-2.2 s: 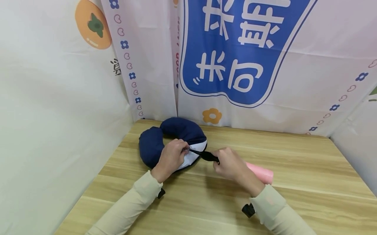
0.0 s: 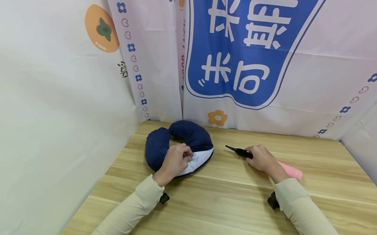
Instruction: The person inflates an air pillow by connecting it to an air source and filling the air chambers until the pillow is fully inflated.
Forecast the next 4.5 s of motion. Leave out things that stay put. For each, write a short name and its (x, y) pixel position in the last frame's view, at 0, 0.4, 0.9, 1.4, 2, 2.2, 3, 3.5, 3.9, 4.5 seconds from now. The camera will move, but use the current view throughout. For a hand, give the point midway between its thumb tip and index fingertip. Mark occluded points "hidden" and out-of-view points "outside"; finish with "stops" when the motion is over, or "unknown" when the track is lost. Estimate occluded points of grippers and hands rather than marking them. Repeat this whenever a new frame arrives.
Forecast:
right hand: (240, 154) (239, 153) (236, 148) (214, 151) (196, 159) (195, 160) (189, 158) stops

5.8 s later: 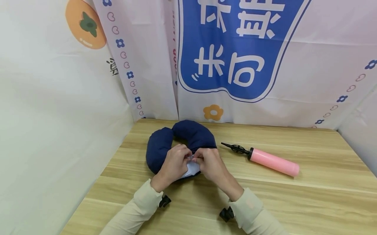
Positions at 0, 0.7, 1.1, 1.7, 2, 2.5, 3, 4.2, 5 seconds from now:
navy U-shaped inflatable neck pillow: (181, 149) (182, 149) (180, 148) (180, 148) (180, 148) (180, 149) (181, 150) (180, 142) (177, 142)
left hand: (185, 157) (188, 156) (182, 156) (182, 151) (183, 154) (185, 165) (184, 173) (156, 148) (181, 163)
right hand: (188, 160) (190, 159) (188, 160) (186, 161) (188, 161) (211, 156) (213, 154) (191, 162) (183, 164)

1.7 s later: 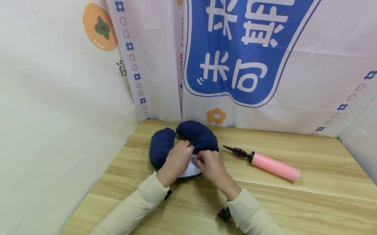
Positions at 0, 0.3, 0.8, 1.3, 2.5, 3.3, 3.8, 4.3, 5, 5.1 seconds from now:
navy U-shaped inflatable neck pillow: (184, 148) (184, 148) (183, 150) (185, 150) (184, 142) stops
left hand: (186, 151) (187, 154) (189, 165) (187, 173) (160, 148) (185, 163) (184, 159) (185, 157) (179, 164) (179, 165)
right hand: (189, 161) (191, 161) (214, 157) (216, 156) (194, 162) (186, 163) (188, 159) (186, 153) (185, 158) (185, 158)

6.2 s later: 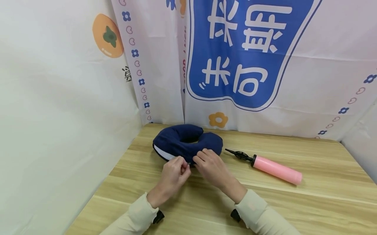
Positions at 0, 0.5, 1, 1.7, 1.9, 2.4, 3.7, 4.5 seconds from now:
left hand: (182, 168) (176, 166) (176, 166) (179, 168) (178, 168) (178, 166) (177, 167) (174, 165)

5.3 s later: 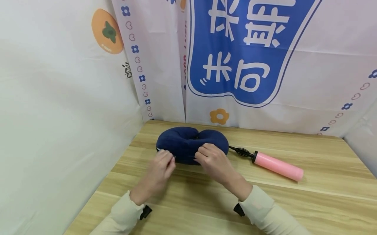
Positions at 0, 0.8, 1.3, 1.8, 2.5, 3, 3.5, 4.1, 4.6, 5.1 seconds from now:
navy U-shaped inflatable neck pillow: (192, 146) (194, 145) (194, 148) (194, 151) (195, 152) (189, 154) (188, 156) (186, 153) (188, 156) (189, 155)
left hand: (167, 162) (165, 163) (162, 172) (160, 169) (158, 150) (156, 163) (145, 147) (149, 158) (145, 146) (153, 143)
right hand: (190, 157) (187, 157) (191, 165) (219, 163) (222, 157) (216, 147) (216, 160) (210, 153) (216, 155) (204, 177)

